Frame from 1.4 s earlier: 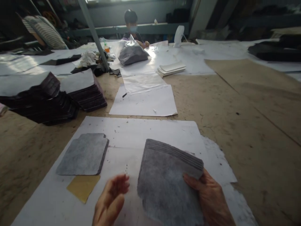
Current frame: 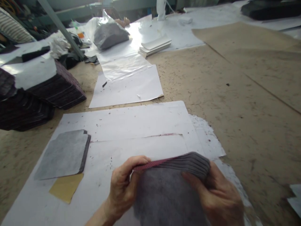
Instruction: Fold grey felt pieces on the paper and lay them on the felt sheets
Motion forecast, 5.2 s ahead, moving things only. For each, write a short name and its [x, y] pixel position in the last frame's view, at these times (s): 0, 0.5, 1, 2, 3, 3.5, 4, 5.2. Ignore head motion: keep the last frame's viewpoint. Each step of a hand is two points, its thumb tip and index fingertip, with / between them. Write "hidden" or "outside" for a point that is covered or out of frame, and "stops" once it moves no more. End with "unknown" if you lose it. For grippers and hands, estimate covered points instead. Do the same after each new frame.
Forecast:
stack of grey felt pieces: [169, 195] [162, 193] [164, 195] [156, 191] [159, 203] stops
left hand: [144, 162]/[146, 156] [156, 212]/[148, 174] [142, 179]/[145, 159] [147, 201]/[154, 180] outside outside outside [136, 174]/[128, 184]
right hand: [182, 165]/[186, 155] [170, 208]/[174, 179] [187, 182]/[188, 165] [174, 209]/[172, 186] [186, 170]/[188, 181] [185, 169]/[190, 182] [187, 171]/[187, 181] [186, 186]/[187, 196]

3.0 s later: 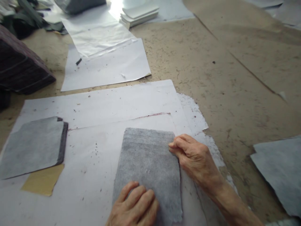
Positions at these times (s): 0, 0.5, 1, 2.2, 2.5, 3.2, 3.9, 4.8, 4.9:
left hand: [150, 206]/[157, 202] [156, 205]/[163, 201] [141, 205]/[147, 212] [124, 155]/[116, 166] [125, 157]/[119, 165] [123, 155]/[129, 141] [124, 153]/[116, 164] [123, 155]/[119, 156] [121, 154]/[122, 143]
right hand: [174, 145]/[176, 154] [173, 144]/[177, 154] [175, 145]/[174, 154] [174, 158]/[174, 166] [173, 158]/[175, 167] [174, 153]/[170, 141] [174, 154]/[178, 167] [176, 155]/[178, 155] [177, 156]/[174, 144]

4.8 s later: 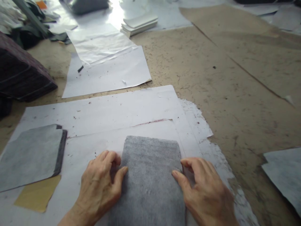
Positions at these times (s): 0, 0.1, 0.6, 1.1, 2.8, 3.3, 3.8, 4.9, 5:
stack of grey felt pieces: [150, 186] [149, 186] [150, 185] [150, 184] [148, 161] [149, 172] [150, 183] [148, 192] [148, 193]
left hand: [123, 166]/[119, 167] [121, 165]/[122, 153] [122, 164]/[125, 151] [126, 161]/[118, 168] unknown
right hand: [180, 166]/[181, 165] [181, 167]/[177, 154] [179, 166]/[179, 169] [176, 170]/[181, 169] [172, 180]/[173, 161] unknown

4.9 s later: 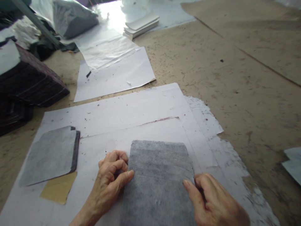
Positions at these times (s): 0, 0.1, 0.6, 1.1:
left hand: [132, 168]/[125, 177] [132, 169]/[125, 178] [132, 170]/[126, 178] [132, 160]/[131, 145]
right hand: [189, 182]/[197, 193] [188, 181]/[196, 192] [187, 178]/[193, 191] [195, 163]/[194, 152]

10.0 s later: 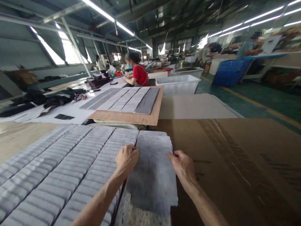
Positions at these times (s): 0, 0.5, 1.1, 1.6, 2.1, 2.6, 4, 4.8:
left hand: [138, 149]/[134, 154] [137, 148]/[133, 150] [137, 148]/[133, 150] [137, 148]/[133, 150] [139, 149]/[138, 144] unknown
right hand: [168, 152]/[171, 156] [166, 150]/[169, 152] [166, 150]/[169, 153] [165, 150]/[168, 153] [165, 150]/[169, 153] [167, 149]/[168, 145] [163, 150]/[166, 153] [161, 155]/[161, 150]

